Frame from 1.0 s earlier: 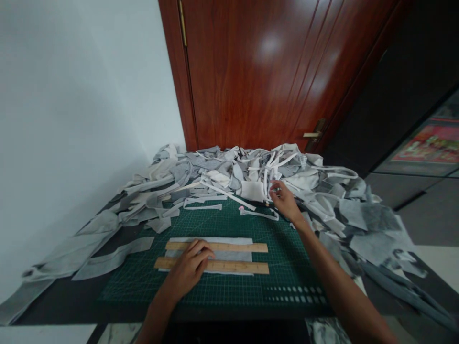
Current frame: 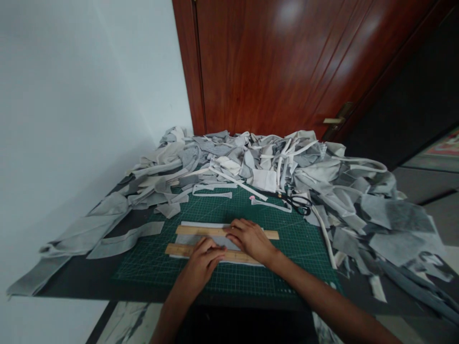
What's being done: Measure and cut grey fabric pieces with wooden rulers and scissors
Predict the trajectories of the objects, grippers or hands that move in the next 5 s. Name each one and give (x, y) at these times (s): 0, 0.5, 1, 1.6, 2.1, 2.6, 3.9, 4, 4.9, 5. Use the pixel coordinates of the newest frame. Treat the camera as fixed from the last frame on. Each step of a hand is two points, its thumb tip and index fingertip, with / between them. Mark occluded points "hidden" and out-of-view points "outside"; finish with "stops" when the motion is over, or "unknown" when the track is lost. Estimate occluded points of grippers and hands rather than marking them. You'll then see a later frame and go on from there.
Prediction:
wooden ruler: (227, 232) (229, 222) (228, 220) (229, 217) (230, 220) (229, 223) (228, 221) (229, 222) (227, 218) (227, 218)
black scissors: (291, 201) (291, 201) (291, 201) (291, 201) (291, 201) (291, 201) (291, 201) (292, 200) (300, 201) (310, 203)
left hand: (221, 254)/(230, 253) (223, 255)/(230, 250) (222, 252)/(228, 250) (222, 251)/(226, 251) (223, 250)/(227, 250) (222, 250)/(226, 251) (214, 213)/(220, 209) (215, 220)/(220, 214) (220, 219)/(224, 217) (221, 219)/(224, 217)
right hand: (227, 237)/(223, 232) (229, 225)/(225, 222) (229, 224)/(225, 220) (232, 220)/(225, 217) (233, 225)/(227, 219) (234, 226)/(226, 223) (284, 199)/(278, 196) (294, 200)/(288, 196) (315, 210)/(311, 209) (324, 212)/(319, 210)

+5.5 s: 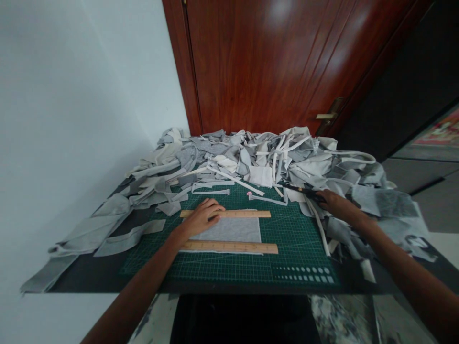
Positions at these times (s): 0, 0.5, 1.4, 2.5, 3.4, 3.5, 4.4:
pink tailor's chalk: (250, 193) (250, 193) (250, 193) (234, 208) (226, 215) (226, 215) (231, 215)
right hand: (322, 202)/(314, 196) (259, 192)/(258, 192) (250, 191)/(249, 192) (233, 207)/(232, 207) (228, 218)/(227, 217) (229, 218)/(227, 217) (233, 218)/(231, 217)

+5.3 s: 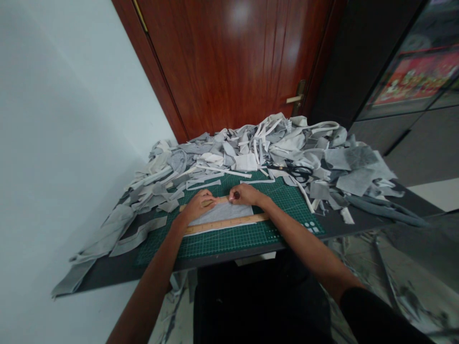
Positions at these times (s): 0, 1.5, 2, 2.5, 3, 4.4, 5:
pink tailor's chalk: (231, 199) (220, 200) (235, 197) (247, 195) (244, 195) (215, 202) (234, 198)
left hand: (217, 203)/(218, 202) (217, 203)/(219, 202) (217, 203)/(218, 201) (217, 202)/(218, 201) (199, 205)/(202, 200) (204, 203)/(209, 203) (205, 204)/(210, 202)
right hand: (233, 202)/(231, 201) (222, 202)/(220, 202) (236, 200)/(234, 199) (249, 197)/(247, 197) (244, 196)/(245, 197) (218, 204)/(215, 204) (235, 200)/(233, 201)

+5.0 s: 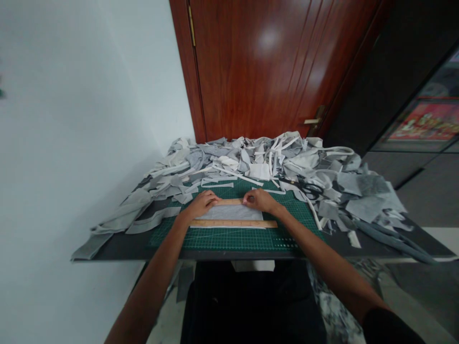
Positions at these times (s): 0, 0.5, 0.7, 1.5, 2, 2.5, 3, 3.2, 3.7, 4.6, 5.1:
pink tailor's chalk: (245, 201) (220, 202) (217, 202) (256, 200) (260, 196) (237, 193) (205, 202) (204, 203) (212, 204) (210, 202) (202, 203)
left hand: (217, 202)/(221, 201) (213, 207)/(218, 204) (214, 206)/(216, 205) (213, 204)/(220, 201) (234, 214)/(241, 204) (250, 222)/(251, 205) (251, 221)/(250, 204) (256, 221)/(249, 203) (255, 217)/(251, 202) stops
right hand: (245, 203)/(243, 204) (221, 204)/(218, 205) (218, 204)/(215, 204) (256, 202)/(255, 203) (257, 199)/(258, 201) (236, 193)/(237, 194) (206, 204)/(205, 205) (205, 205)/(202, 205) (215, 205)/(213, 205) (213, 203)/(211, 204) (204, 205)/(202, 205)

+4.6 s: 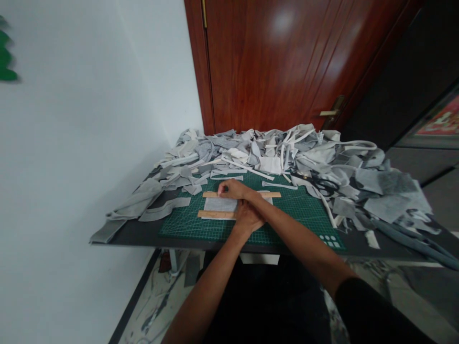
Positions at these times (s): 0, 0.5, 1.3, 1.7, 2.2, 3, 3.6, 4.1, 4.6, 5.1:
wooden ruler: (242, 195) (242, 195) (241, 195) (242, 195) (242, 195) (241, 195) (242, 194) (242, 193) (242, 195) (235, 203)
wooden ruler: (243, 216) (243, 216) (243, 216) (243, 216) (243, 216) (243, 216) (243, 216) (243, 216) (239, 219) (229, 229)
rectangular grey fabric piece: (237, 205) (237, 205) (237, 205) (237, 205) (237, 205) (237, 205) (237, 205) (237, 205) (236, 208) (227, 217)
pink tailor's chalk: (219, 194) (211, 195) (229, 193) (217, 195) (208, 194) (216, 194) (201, 194) (264, 179) stops
left hand: (267, 211)/(260, 195) (265, 210)/(259, 195) (264, 211)/(258, 199) (268, 211)/(260, 194) (267, 213)/(260, 195) (267, 210)/(260, 194) (263, 210)/(260, 196) (248, 206)/(254, 198) (240, 216)/(242, 219) (227, 211)/(232, 212)
right hand: (222, 195)/(220, 196) (213, 197)/(211, 196) (231, 196)/(229, 197) (219, 197)/(217, 197) (210, 197)/(208, 197) (217, 195)/(215, 196) (201, 197)/(200, 197) (267, 179)/(265, 173) (321, 186)/(317, 181) (322, 191)/(319, 186)

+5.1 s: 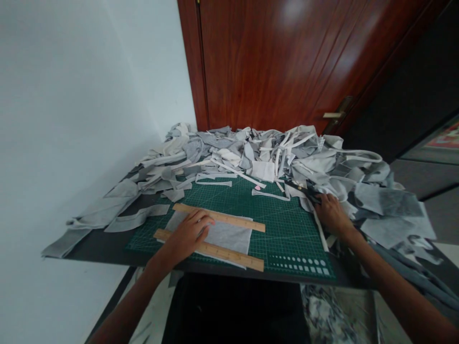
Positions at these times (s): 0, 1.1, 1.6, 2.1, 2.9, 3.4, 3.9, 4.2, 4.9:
black scissors: (310, 194) (353, 210) (307, 237) (294, 235) stops
left hand: (208, 226)/(214, 227) (220, 216)/(226, 215) (220, 217)/(225, 215) (221, 217)/(226, 215) (221, 216)/(226, 215) (231, 228)/(242, 224) (243, 249)/(257, 239) stops
right hand: (317, 204)/(314, 198) (363, 227)/(357, 220) (320, 247)/(326, 254) (303, 241)/(306, 251) (306, 243)/(308, 251) stops

